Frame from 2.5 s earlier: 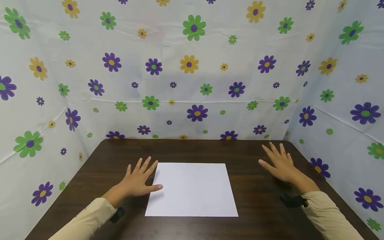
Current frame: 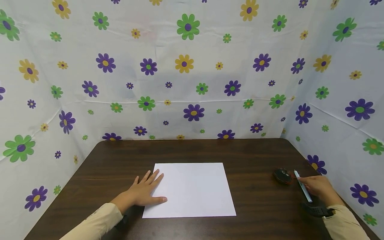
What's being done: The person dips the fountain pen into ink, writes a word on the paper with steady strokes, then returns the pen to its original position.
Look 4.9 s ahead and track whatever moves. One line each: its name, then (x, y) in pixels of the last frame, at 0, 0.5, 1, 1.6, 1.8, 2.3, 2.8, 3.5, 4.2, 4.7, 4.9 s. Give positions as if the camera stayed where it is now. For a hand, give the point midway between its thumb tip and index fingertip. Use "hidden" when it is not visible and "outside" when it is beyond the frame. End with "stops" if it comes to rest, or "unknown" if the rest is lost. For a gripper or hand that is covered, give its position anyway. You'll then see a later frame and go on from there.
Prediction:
light blue fountain pen: hidden hidden (301, 180) (298, 174) (306, 165) (310, 168) (307, 170) (302, 171) (297, 170) stops

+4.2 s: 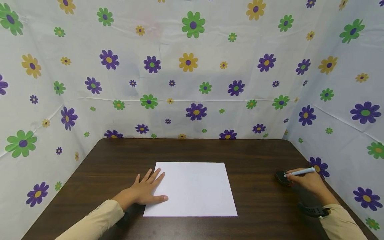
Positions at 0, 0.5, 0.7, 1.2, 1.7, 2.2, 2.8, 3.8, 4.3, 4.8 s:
light blue fountain pen: (300, 172) (303, 173) (302, 173) (299, 171) (302, 173) (298, 171) (300, 173) (278, 164) (230, 163) (205, 168)
right hand: (288, 177) (292, 178) (291, 178) (289, 177) (291, 179) (288, 177) (291, 179) (266, 166) (218, 168) (195, 174)

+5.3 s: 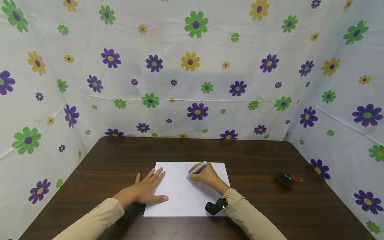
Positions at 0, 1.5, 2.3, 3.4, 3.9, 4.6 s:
light blue fountain pen: (197, 169) (198, 170) (206, 169) (212, 169) (205, 166) (202, 165)
right hand: (188, 177) (190, 178) (197, 177) (203, 176) (197, 171) (195, 170)

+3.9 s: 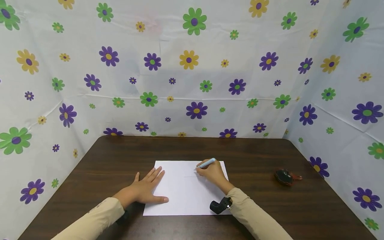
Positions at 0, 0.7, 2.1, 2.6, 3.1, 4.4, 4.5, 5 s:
light blue fountain pen: (205, 165) (201, 164) (201, 172) (200, 176) (198, 179) (196, 181) stops
right hand: (196, 170) (194, 169) (194, 177) (192, 181) (190, 185) (189, 187) (188, 188) (187, 190)

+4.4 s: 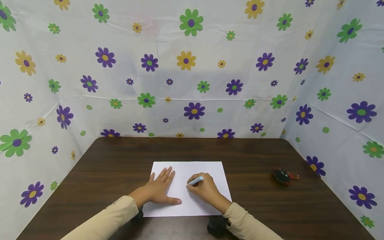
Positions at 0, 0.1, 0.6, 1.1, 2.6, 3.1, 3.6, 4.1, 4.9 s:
light blue fountain pen: (194, 181) (194, 183) (193, 184) (198, 175) (202, 177) (205, 180) (210, 183) (211, 183) (215, 173)
right hand: (187, 187) (186, 188) (185, 190) (189, 183) (195, 183) (199, 187) (203, 190) (204, 191) (204, 179)

